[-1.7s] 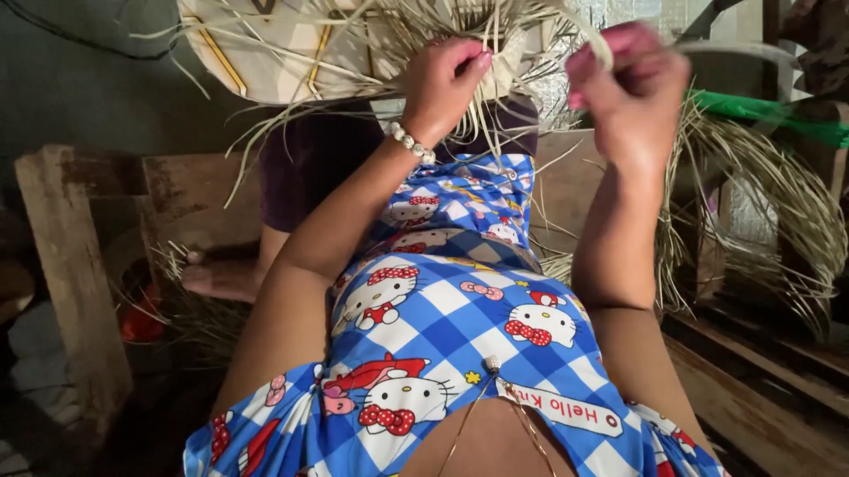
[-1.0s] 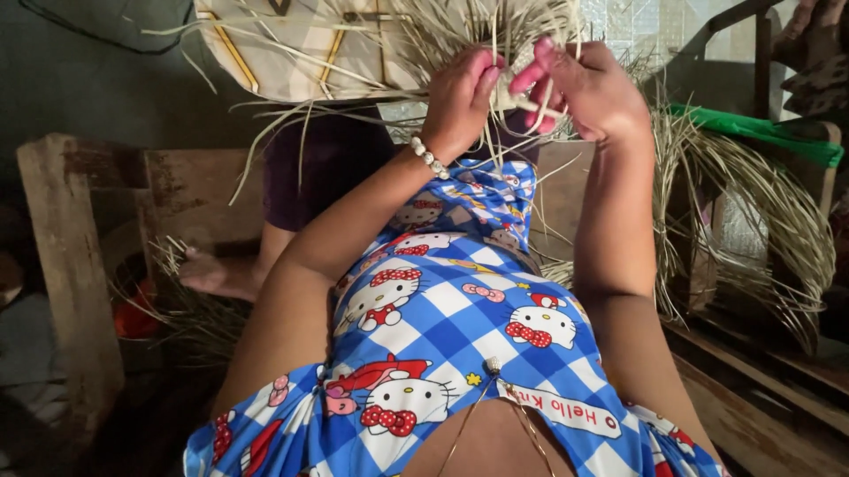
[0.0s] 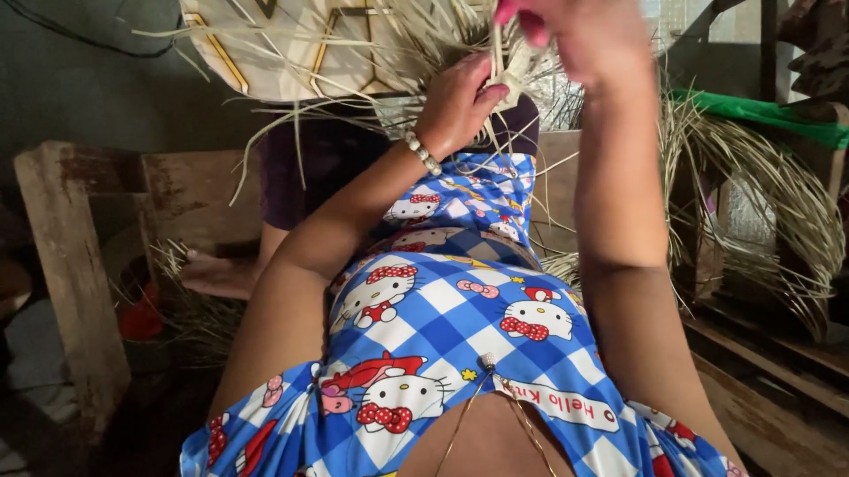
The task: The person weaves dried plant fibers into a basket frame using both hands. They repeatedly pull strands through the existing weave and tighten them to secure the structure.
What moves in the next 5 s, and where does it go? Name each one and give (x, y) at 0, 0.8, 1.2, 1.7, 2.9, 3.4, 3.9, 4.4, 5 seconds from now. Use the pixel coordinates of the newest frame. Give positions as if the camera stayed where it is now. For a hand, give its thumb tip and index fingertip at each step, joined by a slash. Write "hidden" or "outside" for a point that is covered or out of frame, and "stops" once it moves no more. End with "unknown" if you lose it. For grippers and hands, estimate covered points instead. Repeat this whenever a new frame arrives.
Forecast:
partly woven straw basket: (507, 74) (510, 70) (514, 64) (509, 77) (507, 75) (504, 75) (505, 91) (500, 108) (480, 99)
left hand: (506, 87)/(504, 74) (508, 72)/(491, 87) (505, 75)/(503, 79) (499, 72)/(498, 72) (503, 64)/(499, 66) (498, 68)/(500, 66) (500, 88)/(497, 85) (497, 94)/(496, 101) (473, 92)/(474, 97)

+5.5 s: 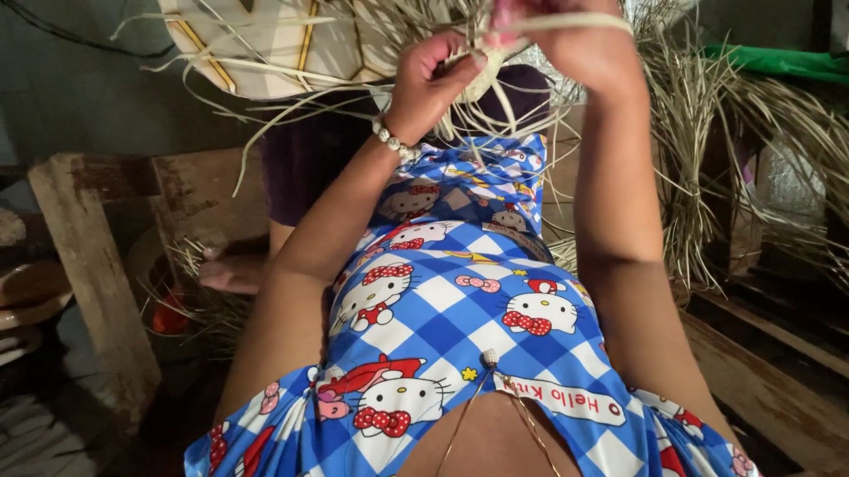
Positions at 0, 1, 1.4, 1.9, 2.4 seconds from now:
partly woven straw basket: (478, 69) (487, 66) (485, 63) (479, 48) (479, 69)
left hand: (481, 62)/(476, 64) (478, 63)/(460, 95) (477, 58)/(468, 81) outside/(471, 1) (469, 0)/(462, 11)

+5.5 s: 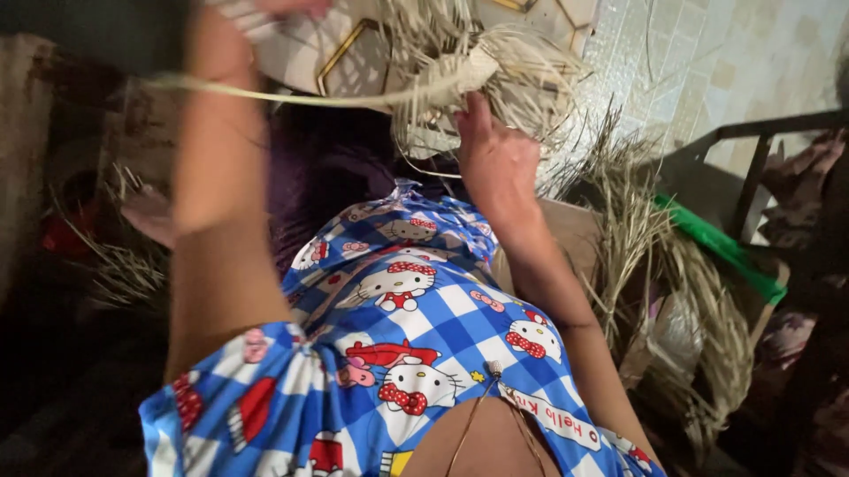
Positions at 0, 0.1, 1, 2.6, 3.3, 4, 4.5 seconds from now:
partly woven straw basket: (459, 74) (461, 63) (460, 93) (491, 81) (497, 69) (502, 15) (491, 25)
right hand: (459, 112)/(468, 99) (457, 117)/(470, 87) (500, 160)/(480, 111) unknown

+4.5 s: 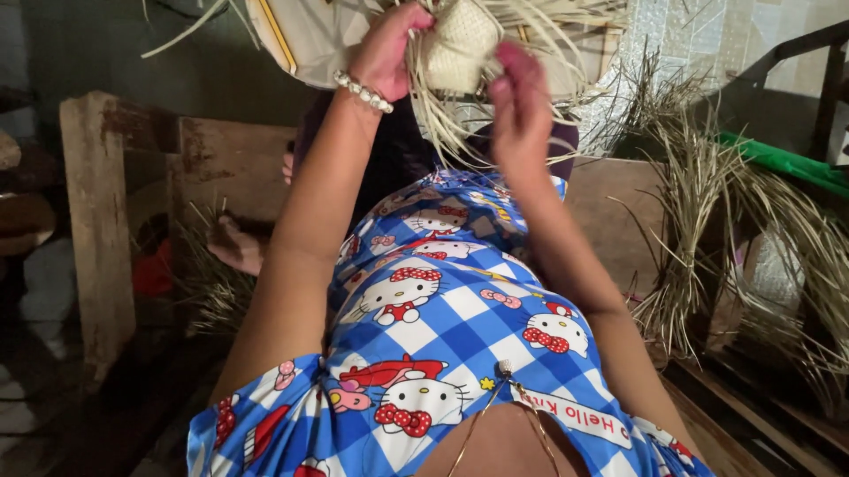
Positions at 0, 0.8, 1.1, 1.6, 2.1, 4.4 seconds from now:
partly woven straw basket: (458, 48) (459, 57) (456, 63) (471, 48) (499, 41) (595, 73)
left hand: (429, 18)/(424, 24) (441, 29)/(421, 37) (439, 32)/(425, 44) (463, 23)/(465, 25) (499, 30)/(496, 25) unknown
right hand: (497, 87)/(493, 60) (498, 49)/(486, 31) (495, 57)/(485, 51) (487, 69)/(503, 10) (527, 61)/(521, 71) (589, 122)/(576, 139)

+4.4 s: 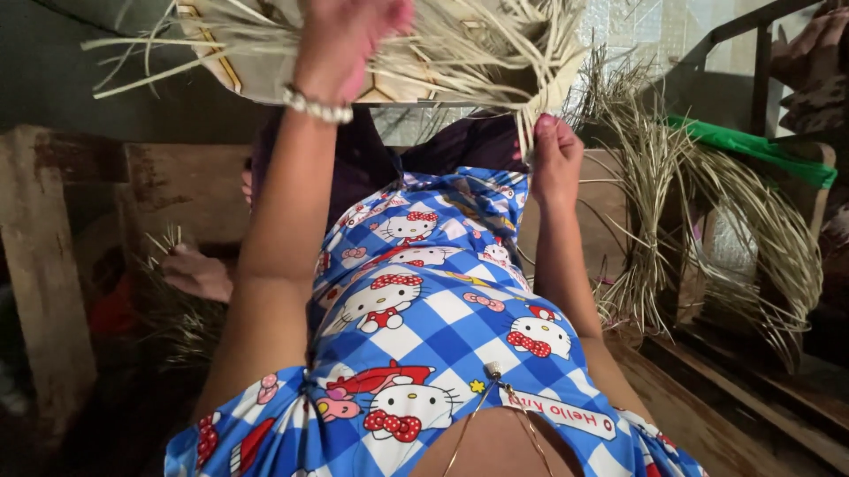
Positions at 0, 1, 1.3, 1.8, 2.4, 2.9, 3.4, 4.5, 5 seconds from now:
partly woven straw basket: (544, 73) (505, 60) (503, 59) (496, 64) (500, 58) (520, 63) (513, 69) (506, 47) (501, 68)
right hand: (543, 120)/(533, 137) (518, 90)/(518, 88) (510, 91)/(516, 89) (503, 56)/(496, 48) (506, 53)/(510, 53) (395, 223)/(395, 223) (547, 30)/(536, 32) (518, 44)/(511, 44) (525, 48)/(517, 51)

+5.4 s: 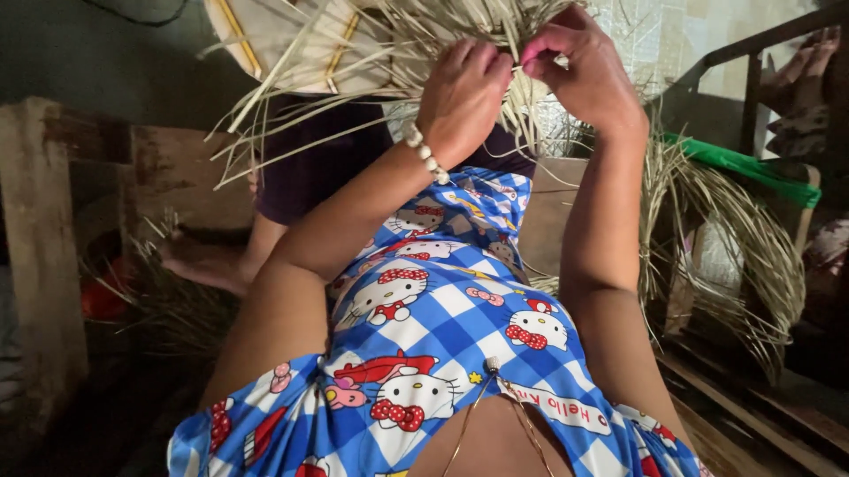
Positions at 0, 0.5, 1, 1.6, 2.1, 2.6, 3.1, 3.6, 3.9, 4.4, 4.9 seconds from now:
partly woven straw basket: (521, 77) (533, 85) (533, 89) (526, 79) (534, 79) (532, 80) (533, 87) (535, 87) (536, 95) stops
left hand: (502, 77)/(503, 63) (516, 94)/(521, 87) (514, 98)/(516, 91) (512, 91)/(518, 86) (520, 81)/(522, 80) (510, 79)/(522, 66) (528, 81)/(526, 68) (526, 85)/(525, 81) (526, 88)/(527, 92) (524, 93)/(523, 95) (530, 102)/(525, 83)
right hand: (525, 65)/(525, 65) (518, 121)/(544, 126) (517, 116)/(519, 129) (538, 76)/(532, 84) (585, 64)/(577, 57) (562, 71)/(540, 42) (550, 82)/(542, 72) (557, 82)/(546, 77) (572, 73)/(539, 76) (554, 88)/(541, 83) (539, 84)/(547, 95)

